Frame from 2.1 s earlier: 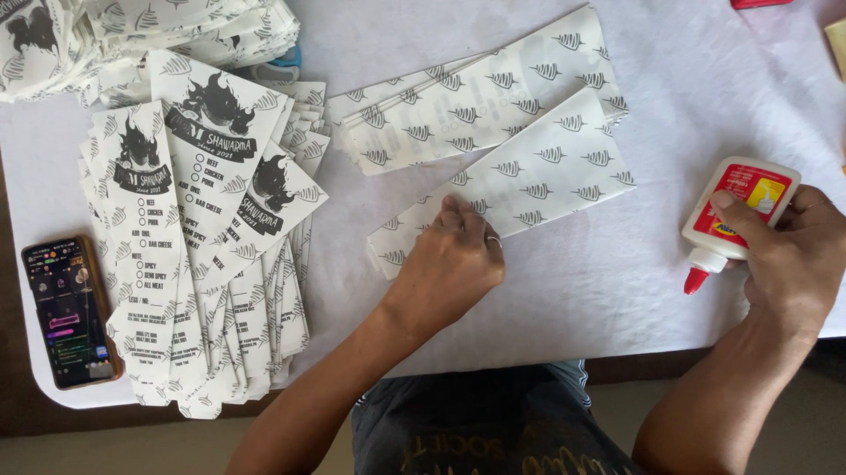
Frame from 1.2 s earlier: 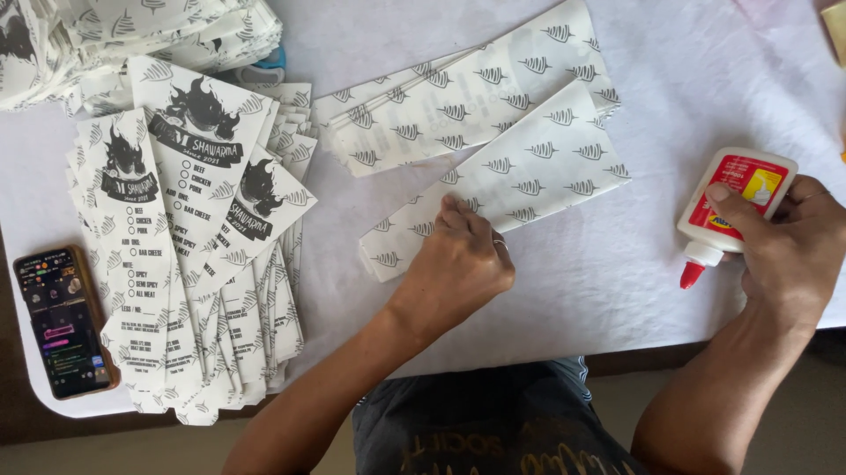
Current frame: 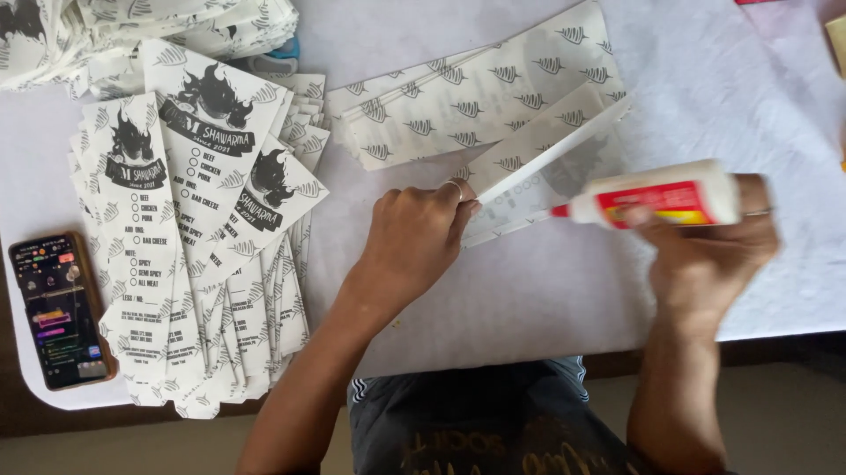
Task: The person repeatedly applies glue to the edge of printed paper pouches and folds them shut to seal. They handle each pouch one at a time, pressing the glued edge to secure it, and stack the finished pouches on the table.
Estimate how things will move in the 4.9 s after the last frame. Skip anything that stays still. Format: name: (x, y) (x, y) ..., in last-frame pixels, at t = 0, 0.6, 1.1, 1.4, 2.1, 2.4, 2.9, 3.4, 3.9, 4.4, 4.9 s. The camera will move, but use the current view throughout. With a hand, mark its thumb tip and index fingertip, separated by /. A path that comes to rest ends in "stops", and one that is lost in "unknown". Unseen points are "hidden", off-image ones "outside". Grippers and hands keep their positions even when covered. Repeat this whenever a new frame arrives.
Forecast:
white glue bottle with red tip: (654, 201) (754, 176) (545, 224) (481, 242) (763, 208) stops
left hand: (471, 203)/(463, 208) (470, 201)/(461, 209) (471, 185)/(463, 206) (473, 180)/(468, 177) (464, 218)/(472, 233) (476, 241)/(483, 236) (474, 247)/(483, 244) (480, 244)/(482, 243) (477, 246)/(484, 240) (474, 257)/(483, 239) (473, 287)/(473, 251)
right hand: (631, 204)/(695, 200) (733, 173)/(782, 166) (532, 237)/(580, 218) (471, 259)/(509, 231) (739, 174)/(749, 197) (573, 206)/(568, 205) (584, 195)/(567, 203) (578, 197)/(567, 206) (566, 209)/(559, 213) (560, 218)/(550, 218) (528, 262)/(515, 230)

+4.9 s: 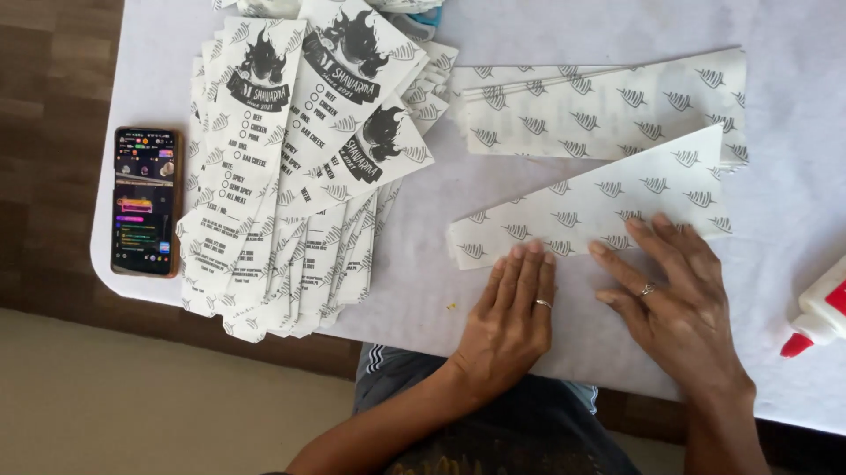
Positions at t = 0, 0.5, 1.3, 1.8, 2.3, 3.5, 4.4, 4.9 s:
printed paper pouch: (601, 205) (606, 207) (612, 216) (602, 227) (616, 236) (560, 189) (307, 137) (307, 137)
printed paper pouch: (611, 112) (611, 112) (611, 112) (611, 112) (611, 112) (611, 112) (617, 114) (616, 207)
left hand: (543, 292)/(551, 258) (521, 280)/(500, 260) (525, 252)/(542, 220) (524, 259)/(547, 215) (581, 259)/(593, 209) (459, 199)/(497, 148) (519, 194)/(516, 174) (558, 242)/(553, 247)
right hand: (599, 284)/(599, 249) (706, 260)/(734, 228) (684, 266)/(733, 223) (575, 248)/(614, 187) (645, 232)/(721, 169) (727, 232)/(769, 198) (641, 152)/(628, 144) (748, 253)/(742, 251)

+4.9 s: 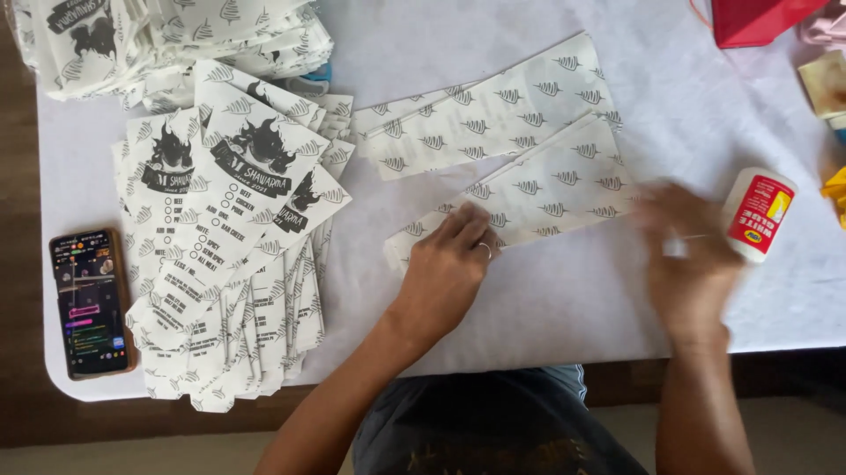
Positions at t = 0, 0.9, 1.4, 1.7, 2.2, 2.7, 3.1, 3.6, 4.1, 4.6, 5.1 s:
white glue bottle with red tip: (756, 215) (685, 225) (663, 241) (587, 235) (783, 218) (693, 218) (770, 226) (661, 223) (487, 254) (752, 228) (750, 231)
left hand: (487, 242)/(483, 247) (487, 257)/(476, 242) (457, 238)/(473, 247) (481, 222)/(468, 230) (477, 216)/(472, 217) (476, 211)/(472, 217) (477, 215)/(472, 218) (476, 213)/(473, 215) (479, 201)/(473, 201) (502, 269)/(514, 241) (493, 237)/(473, 201)
right hand: (648, 210)/(640, 209) (685, 238)/(724, 228) (657, 249)/(712, 234) (578, 247)/(628, 224) (774, 207)/(808, 212) (689, 216)/(748, 220) (780, 218)/(820, 209) (659, 222)/(707, 222) (486, 265)/(524, 237) (769, 213)/(785, 208) (562, 277)/(609, 207)

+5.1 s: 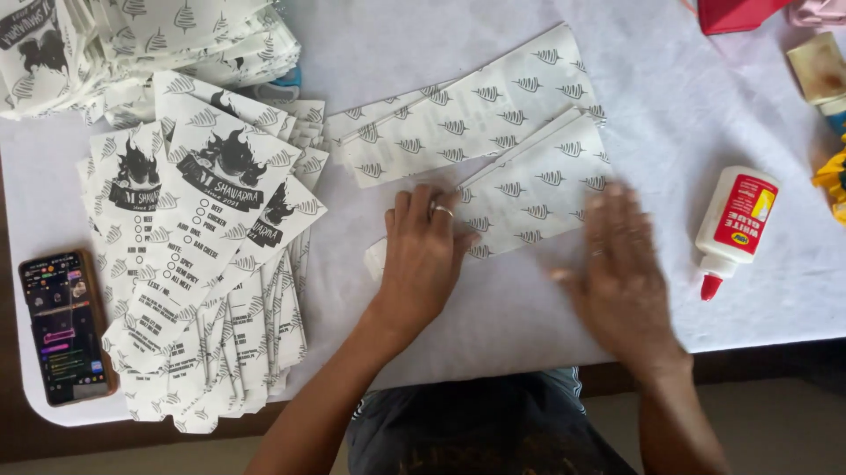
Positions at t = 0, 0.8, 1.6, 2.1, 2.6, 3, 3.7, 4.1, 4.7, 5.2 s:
white glue bottle with red tip: (736, 222) (736, 222) (736, 222) (736, 222) (733, 219) (750, 213) (701, 222) (588, 227) (743, 200) (607, 221)
printed paper pouch: (509, 205) (505, 203) (507, 202) (163, 185) (203, 214) stops
printed paper pouch: hidden hidden (511, 155) (511, 155) (503, 199) (508, 201) (504, 201) (503, 194) (505, 204) (508, 195)
left hand: (476, 237)/(453, 202) (476, 234)/(452, 194) (477, 234)/(456, 197) (64, 244)/(101, 216) (464, 257)/(465, 236) (449, 258)/(478, 236) (431, 254)/(462, 251) (457, 231)/(455, 240) (459, 217)/(457, 219) (455, 212)/(457, 216)
right hand: (546, 277)/(590, 204) (581, 240)/(638, 184) (578, 240)/(636, 182) (583, 244)/(636, 186) (731, 214)/(805, 200) (733, 201)/(757, 207) (697, 229)/(749, 228) (581, 239)/(634, 219) (734, 193)/(777, 204) (604, 226)/(655, 217)

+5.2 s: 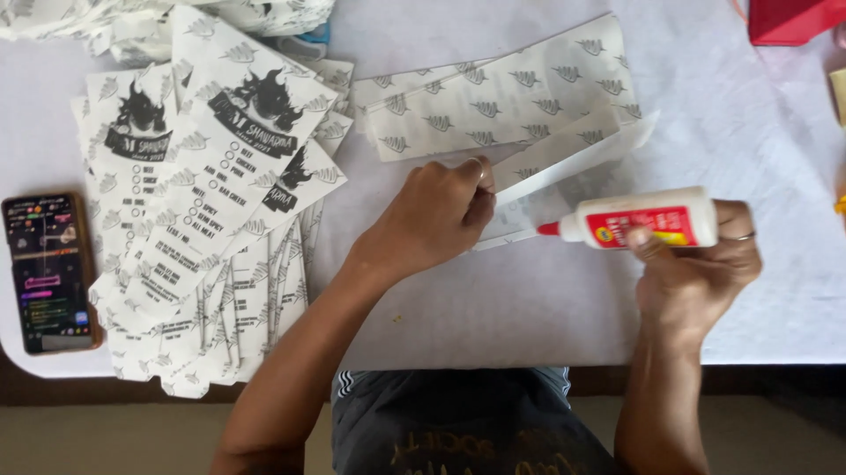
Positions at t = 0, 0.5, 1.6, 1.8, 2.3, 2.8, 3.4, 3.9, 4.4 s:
white glue bottle with red tip: (638, 222) (473, 258) (761, 250) (761, 250) (761, 250) (761, 250) (761, 250) (761, 250) (770, 238)
printed paper pouch: (535, 185) (538, 188) (539, 190) (540, 187) (541, 193) (187, 165) (221, 191) stops
printed paper pouch: (502, 100) (502, 100) (502, 100) (502, 100) (502, 100) (513, 102) (496, 123) (523, 139) (517, 139)
left hand: (481, 196)/(482, 200) (489, 188)/(486, 189) (495, 224)/(462, 184) (494, 226)/(467, 175) (482, 227)/(475, 206) (89, 274)/(121, 224) (443, 213)/(427, 168) (470, 181)/(479, 160) (451, 178)/(480, 164)
right hand: (629, 227)/(683, 223) (480, 267)/(517, 245) (587, 242)/(633, 184) (621, 218)/(688, 187) (585, 230)/(663, 178) (579, 164)/(593, 112) (495, 194)/(493, 96) (690, 200)/(756, 151) (723, 226)/(754, 232)

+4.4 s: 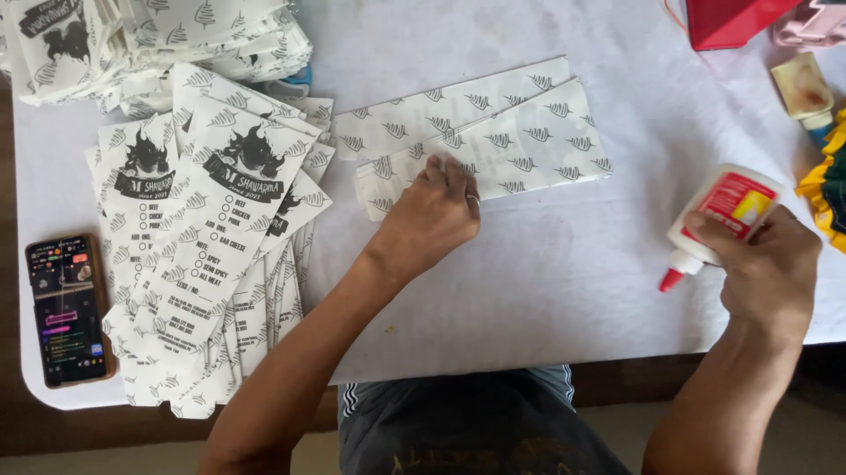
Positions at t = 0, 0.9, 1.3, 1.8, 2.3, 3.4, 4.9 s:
white glue bottle with red tip: (723, 220) (714, 191) (670, 182) (578, 180) (738, 174) (457, 192) (700, 192)
left hand: (432, 193)/(458, 178) (442, 198)/(466, 181) (442, 197)/(466, 185) (455, 165)/(447, 171) (460, 158)/(450, 164) (463, 146)/(461, 149) (461, 176)/(443, 147)
right hand: (692, 216)/(723, 218) (707, 204)/(732, 211) (656, 199)/(700, 198) (564, 196)/(608, 182) (717, 174)/(774, 203) (454, 208)/(490, 188) (552, 216)/(612, 154)

